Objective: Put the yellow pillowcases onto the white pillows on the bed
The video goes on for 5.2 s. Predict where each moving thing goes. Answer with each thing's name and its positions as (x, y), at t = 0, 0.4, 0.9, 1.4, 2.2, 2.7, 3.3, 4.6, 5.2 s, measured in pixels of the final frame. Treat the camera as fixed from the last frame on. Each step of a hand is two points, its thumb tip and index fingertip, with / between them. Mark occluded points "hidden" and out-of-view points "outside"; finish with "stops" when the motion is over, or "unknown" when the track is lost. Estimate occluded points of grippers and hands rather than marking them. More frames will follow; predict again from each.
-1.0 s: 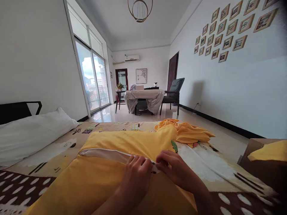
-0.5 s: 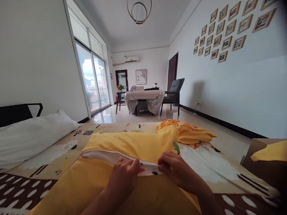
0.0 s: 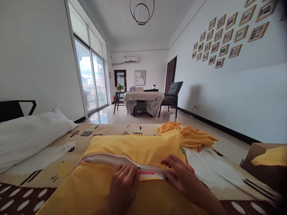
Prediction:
pillow in yellow rabbit-print pillowcase: (134, 176) (128, 178) (127, 174) (135, 170) (145, 171) stops
left hand: (136, 170)/(137, 178) (133, 173)/(136, 180) (122, 158)/(122, 164) (119, 159)/(121, 161) (123, 167)/(126, 176) (116, 179)/(121, 188) (120, 176)/(126, 186) (100, 169)/(99, 178) (103, 169)/(100, 177)
right hand: (167, 172)/(161, 170) (143, 170)/(138, 173) (142, 160)/(138, 159) (166, 156)/(165, 158) (134, 169)/(129, 170) (131, 185)/(136, 199) (131, 170)/(128, 171) (131, 177)/(130, 185) (130, 176)/(129, 185)

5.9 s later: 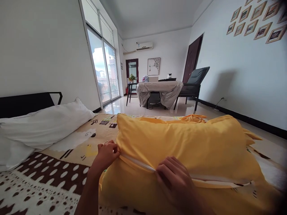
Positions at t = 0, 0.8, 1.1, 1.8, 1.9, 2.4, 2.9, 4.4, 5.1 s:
pillow in yellow rabbit-print pillowcase: (178, 166) (177, 165) (176, 165) (173, 164) (173, 164) (169, 165) (165, 166) (157, 167) (160, 171)
left hand: (117, 151)/(116, 156) (120, 156)/(128, 152) (124, 145)/(123, 150) (126, 144)/(125, 148) (127, 143)/(125, 147) (128, 143)/(125, 150) (121, 138)/(114, 148) (125, 152)/(118, 157) (118, 145)/(117, 151)
right hand: (159, 169)/(159, 177) (159, 162)/(158, 168) (159, 159)/(158, 165) (155, 163)/(156, 163) (158, 160)/(156, 163) (163, 156)/(163, 160) (186, 155)/(191, 164) (198, 156)/(194, 150) (217, 153)/(218, 158)

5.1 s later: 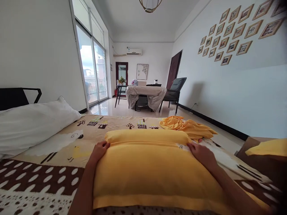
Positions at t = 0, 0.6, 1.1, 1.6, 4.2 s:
pillow in yellow rabbit-print pillowcase: (147, 161) (149, 154) (148, 167) (149, 164) (152, 168)
left hand: (110, 142)/(108, 148) (102, 127)/(100, 132) (108, 153)/(108, 154) (135, 138)/(136, 130) (103, 203)/(103, 173)
right hand: (188, 143)/(189, 147) (196, 132)/(197, 136) (180, 152)/(180, 156) (156, 143)/(155, 135) (236, 200)/(234, 178)

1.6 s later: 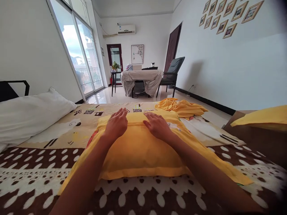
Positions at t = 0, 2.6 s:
left hand: (124, 118)/(126, 111) (98, 168)/(94, 146)
right hand: (144, 120)/(144, 114) (209, 157)/(210, 141)

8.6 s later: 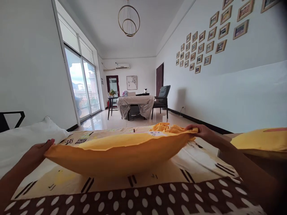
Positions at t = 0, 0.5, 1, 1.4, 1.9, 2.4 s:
pillow in yellow rabbit-print pillowcase: (126, 152) (126, 167) (127, 186) stops

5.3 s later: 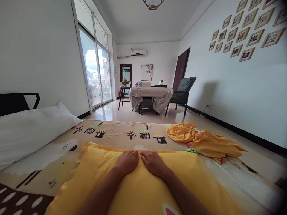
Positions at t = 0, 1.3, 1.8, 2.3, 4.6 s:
pillow in yellow rabbit-print pillowcase: (140, 191) (141, 189) (140, 189) (139, 188) (140, 200)
left hand: (136, 156)/(136, 159) (100, 153)/(99, 162) (92, 152)/(93, 157) (86, 144)/(85, 142) (127, 158)/(122, 156)
right hand: (142, 157)/(139, 159) (177, 155)/(183, 166) unknown

